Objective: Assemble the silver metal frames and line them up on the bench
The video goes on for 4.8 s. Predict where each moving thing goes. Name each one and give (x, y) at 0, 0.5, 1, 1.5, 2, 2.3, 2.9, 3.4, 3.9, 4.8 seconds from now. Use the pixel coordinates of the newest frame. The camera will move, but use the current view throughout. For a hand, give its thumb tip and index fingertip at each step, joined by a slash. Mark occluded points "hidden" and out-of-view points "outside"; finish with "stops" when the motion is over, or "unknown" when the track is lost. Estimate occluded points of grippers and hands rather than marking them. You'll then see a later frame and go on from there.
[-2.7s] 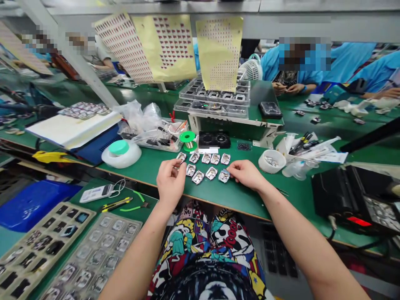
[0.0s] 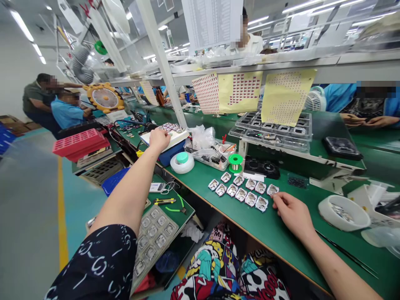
silver metal frame: hidden (252, 208) (265, 214) (264, 205) (261, 209) hidden hidden hidden hidden (276, 203)
left hand: (170, 136)/(168, 137) (248, 213)/(251, 211) (266, 219)/(267, 210) (270, 205)/(265, 199) (269, 215)/(275, 213) (271, 231)/(273, 236) (272, 235)/(271, 238) (271, 236)/(271, 239) unknown
right hand: (274, 196)/(273, 202) (274, 201)/(272, 207) (272, 208)/(270, 211) (273, 206)/(269, 205) (278, 199)/(277, 205) (283, 195)/(278, 199) (283, 193)/(278, 200) (280, 197)/(275, 201) (280, 198)/(275, 202) (284, 200)/(284, 210)

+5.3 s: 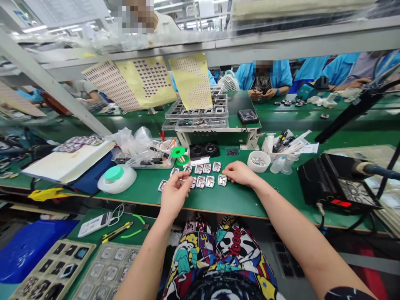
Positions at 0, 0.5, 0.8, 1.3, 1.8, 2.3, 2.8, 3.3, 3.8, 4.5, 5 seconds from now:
silver metal frame: hidden hidden hidden hidden hidden (169, 169) (214, 190) (211, 180) (206, 183) hidden hidden
left hand: (194, 176)/(190, 173) (124, 167)/(126, 173) (68, 156)/(73, 155) unknown
right hand: (224, 171)/(228, 177) (225, 167)/(226, 172) (224, 166)/(226, 171) (224, 165)/(225, 170) (225, 166)/(226, 171) (219, 166)/(220, 172) (216, 186)/(216, 189) (214, 185)/(213, 183) (215, 184)/(214, 184) (217, 173)/(220, 176) (218, 173)/(219, 177)

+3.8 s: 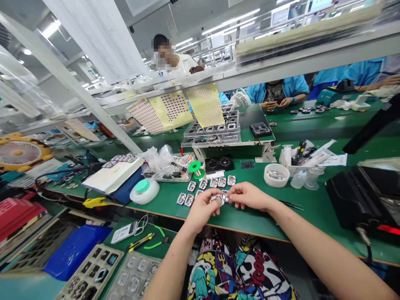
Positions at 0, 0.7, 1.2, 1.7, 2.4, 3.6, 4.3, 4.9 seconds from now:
silver metal frame: (220, 198) hidden hidden hidden (230, 198) (237, 211) stops
left hand: (222, 200)/(225, 195) (227, 212)/(229, 217) (227, 216)/(231, 217) (230, 216)/(233, 219) (231, 196)/(228, 205) (235, 208)/(233, 207) (246, 223)/(237, 221) (239, 220)/(235, 223)
right hand: (229, 199)/(229, 200) (231, 187)/(234, 191) (232, 188)/(234, 192) (230, 189)/(232, 193) (228, 190)/(230, 193) (232, 201)/(242, 206) (234, 199)/(242, 206) (241, 179)/(245, 179)

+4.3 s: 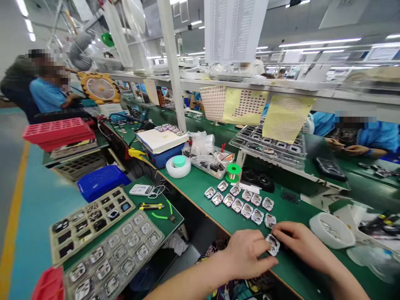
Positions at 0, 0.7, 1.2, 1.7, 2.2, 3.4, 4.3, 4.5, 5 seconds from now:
silver metal frame: hidden hidden hidden hidden hidden (279, 220) (256, 208) (243, 220) hidden
left hand: (277, 264)/(264, 254) (268, 255)/(262, 254) (188, 178)/(198, 175) (167, 127)/(163, 127) (166, 133)/(164, 132) (275, 224)/(278, 221) (261, 207)/(264, 201) (250, 225)/(253, 220) (244, 227)/(245, 232)
right hand: (272, 230)/(276, 241) (285, 212)/(285, 212) unknown

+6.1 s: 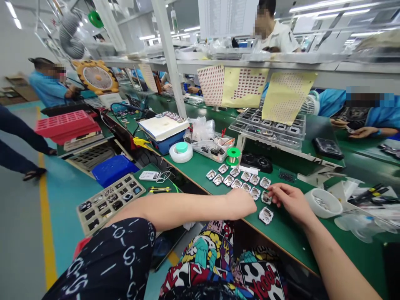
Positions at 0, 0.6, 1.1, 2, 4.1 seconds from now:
silver metal frame: hidden (261, 197) (265, 197) (254, 207) (254, 207)
left hand: (241, 206)/(244, 211) (265, 196)/(263, 189) (269, 199)/(265, 191) (260, 214)/(257, 205) (206, 164)/(206, 155)
right hand: (271, 185)/(268, 189) (266, 190)/(266, 199) (268, 190)/(268, 200) (279, 180)/(273, 189) (268, 187)/(265, 194)

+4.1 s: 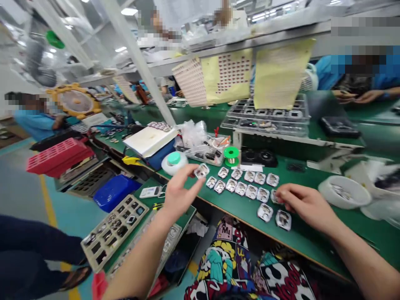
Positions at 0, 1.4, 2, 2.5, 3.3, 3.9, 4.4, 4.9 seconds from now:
silver metal frame: (201, 172) (250, 201) hidden hidden hidden (274, 198) (273, 198) (249, 207)
left hand: (199, 176)/(198, 166) (259, 207)/(257, 201) (257, 207)/(257, 216) unknown

